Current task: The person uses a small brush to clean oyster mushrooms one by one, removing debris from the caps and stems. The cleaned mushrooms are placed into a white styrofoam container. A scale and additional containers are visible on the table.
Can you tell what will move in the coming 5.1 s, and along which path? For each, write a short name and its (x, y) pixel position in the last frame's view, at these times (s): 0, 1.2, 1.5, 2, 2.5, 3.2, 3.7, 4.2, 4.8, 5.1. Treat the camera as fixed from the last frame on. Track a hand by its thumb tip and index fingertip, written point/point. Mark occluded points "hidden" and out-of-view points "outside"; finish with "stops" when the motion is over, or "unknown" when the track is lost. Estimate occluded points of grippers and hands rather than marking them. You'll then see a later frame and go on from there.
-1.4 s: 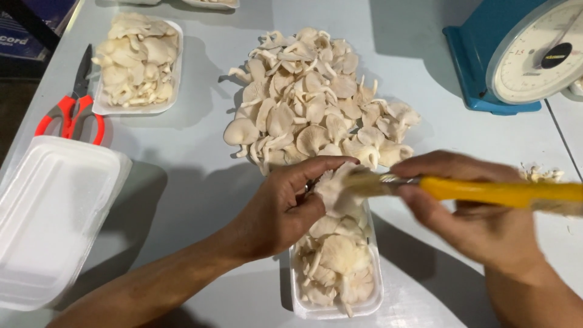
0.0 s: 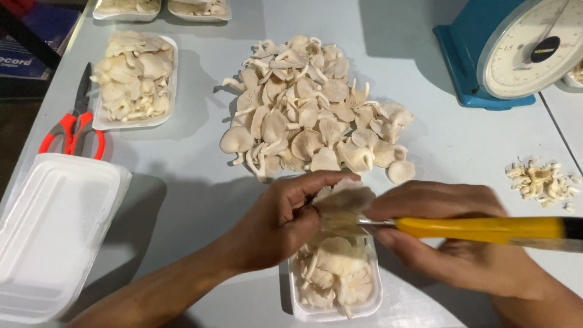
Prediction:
yellow-handled brush: (451, 229) (480, 212) (455, 232) (495, 216) (493, 189) (502, 179) (469, 195) (496, 204) (506, 186) (474, 223)
large oyster mushroom: (344, 206) (349, 208) (346, 214) (345, 207) (349, 205) (345, 201) (339, 199) stops
left hand: (311, 217)/(354, 182) (324, 219)/(354, 206) (319, 222)/(357, 185) (322, 218)/(357, 180) (320, 216)/(349, 180) (309, 210)/(357, 176) (310, 208)/(357, 176) (310, 205)/(348, 166) (302, 207)/(348, 170) (310, 210)/(352, 177)
right hand: (382, 235)/(371, 215) (408, 199)/(409, 174) (375, 234)/(363, 219) (426, 210)/(422, 190) (424, 185)/(417, 167) (437, 170)/(434, 152) (402, 204)/(392, 177) (431, 212)/(419, 184) (439, 181)/(435, 161) (409, 222)/(399, 200)

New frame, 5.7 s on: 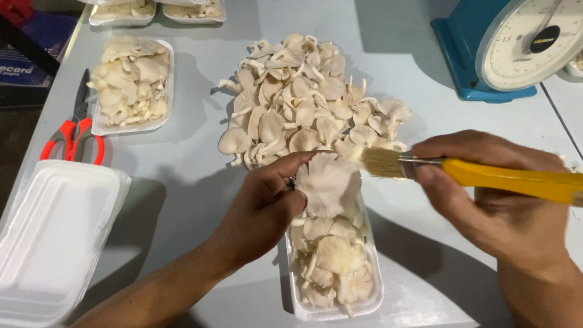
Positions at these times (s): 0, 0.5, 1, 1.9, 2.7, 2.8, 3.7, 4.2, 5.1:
yellow-handled brush: (487, 177) (454, 174) (479, 164) (491, 152) (487, 139) (484, 119) (485, 106) (450, 116) (481, 123)
large oyster mushroom: (329, 184) (324, 181) (320, 173) (332, 142) (336, 163) (333, 156) (333, 159) (329, 160) (335, 163)
left hand: (296, 204)/(263, 213) (298, 199)/(330, 161) (292, 196)/(256, 214) (291, 167)/(343, 111) (311, 186)/(352, 129) (312, 174)/(347, 126) (305, 177)/(344, 127) (309, 176)/(346, 137) (310, 179)/(346, 138)
right hand: (418, 165)/(418, 154) (388, 187)/(379, 158) (419, 169)/(415, 147) (405, 155)/(397, 124) (417, 151)/(409, 128) (415, 133)/(409, 112) (419, 110)/(416, 100) (391, 128)/(380, 122) (404, 135)/(408, 128)

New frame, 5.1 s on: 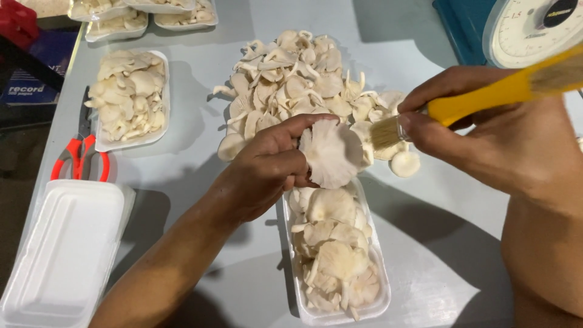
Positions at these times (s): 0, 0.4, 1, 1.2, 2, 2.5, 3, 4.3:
yellow-handled brush: (483, 98) (447, 122) (468, 128) (454, 124) (455, 128) (489, 115) (504, 154) (487, 88)
large oyster mushroom: (331, 153) (332, 157) (334, 159) (338, 164) (341, 167) (338, 160) (333, 153) (317, 136)
left hand: (304, 171)/(341, 126) (309, 176)/(344, 130) (319, 169)/(355, 139) (315, 182)/(352, 139) (312, 186)/(355, 152) (312, 175)/(350, 135) (311, 164)/(345, 126) (292, 161)/(328, 112)
right hand: (400, 119)/(404, 111) (363, 150)/(355, 126) (379, 158)/(374, 125) (368, 152)/(363, 124) (369, 154)/(363, 124) (404, 131)/(401, 116) (406, 137)/(418, 111) (399, 109)/(400, 90)

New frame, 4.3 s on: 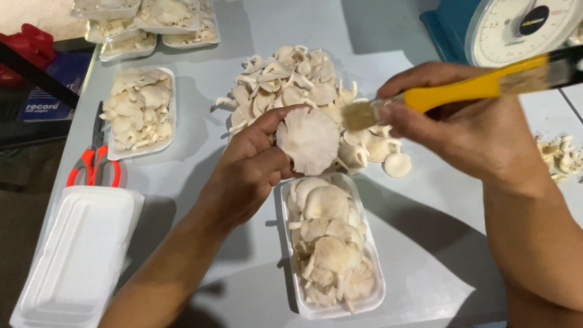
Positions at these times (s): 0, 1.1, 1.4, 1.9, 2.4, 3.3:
yellow-handled brush: (460, 92) (469, 119) (437, 155) (386, 206) (393, 208) (361, 200)
large oyster mushroom: (308, 140) (326, 216) (319, 211) (314, 218) (314, 218) (313, 212)
styrofoam tray of mushrooms: (331, 243) (331, 243) (331, 243) (331, 243) (331, 243) (319, 234)
left hand: (285, 163)/(318, 118) (319, 215)/(321, 201) (305, 221)/(301, 206) (285, 205)/(282, 194) (277, 251)/(276, 227) (281, 248)/(278, 210)
right hand: (381, 113)/(381, 96) (414, 140)/(411, 141) (409, 185)/(408, 190) (375, 224)/(394, 221) (385, 224)/(401, 224) (366, 243)/(345, 218)

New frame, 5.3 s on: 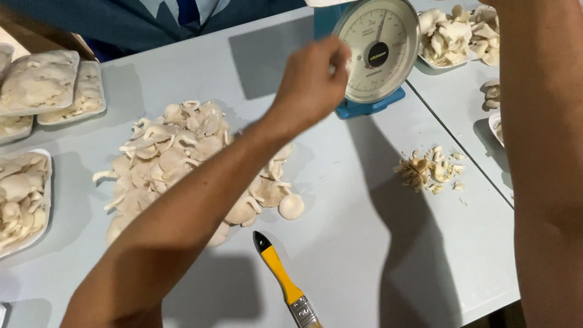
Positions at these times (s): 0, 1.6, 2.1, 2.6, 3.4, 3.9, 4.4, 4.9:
styrofoam tray of mushrooms: hidden hidden hidden hidden (135, 168) (105, 177) (106, 161) (107, 139)
styrofoam tray of mushrooms: (16, 200) (16, 200) (16, 200) (16, 200) (34, 166) (32, 160) (42, 156) (28, 157)
left hand: (343, 66)/(348, 60) (114, 114)/(113, 91) outside (47, 198)/(38, 193) (59, 187)/(63, 188) (43, 190)/(47, 190) (45, 196)/(46, 193) (48, 194)/(54, 195)
right hand: outside (448, 24)/(440, 20) unknown

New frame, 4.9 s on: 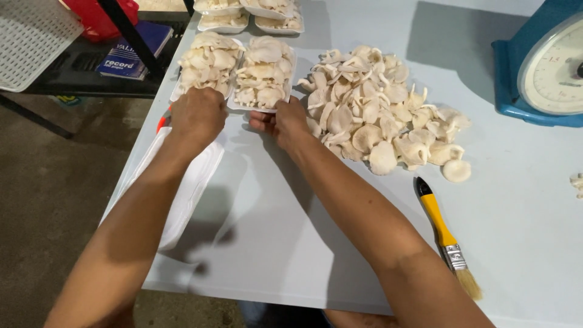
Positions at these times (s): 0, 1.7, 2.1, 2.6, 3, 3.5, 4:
yellow-handled brush: (445, 235) (476, 192) outside outside (538, 151) (482, 166) (477, 163)
styrofoam tray of mushrooms: (264, 75) (250, 72) stops
styrofoam tray of mushrooms: (208, 67) (189, 69) stops
empty white styrofoam tray: (189, 182) (179, 212) (392, 251) (409, 231) (401, 226) (406, 211) (407, 208)
left hand: (212, 106)/(214, 109) (131, 231)/(138, 200) (368, 246)/(354, 237) (385, 212)/(364, 220) (371, 218)/(354, 172) (376, 196)/(355, 167) (374, 183)/(366, 158)
right hand: (278, 104)/(279, 98) (467, 210)/(453, 185) (579, 118)/(564, 108) outside/(554, 122) (518, 158)/(509, 170) (477, 161)/(469, 169) (471, 161)/(471, 169)

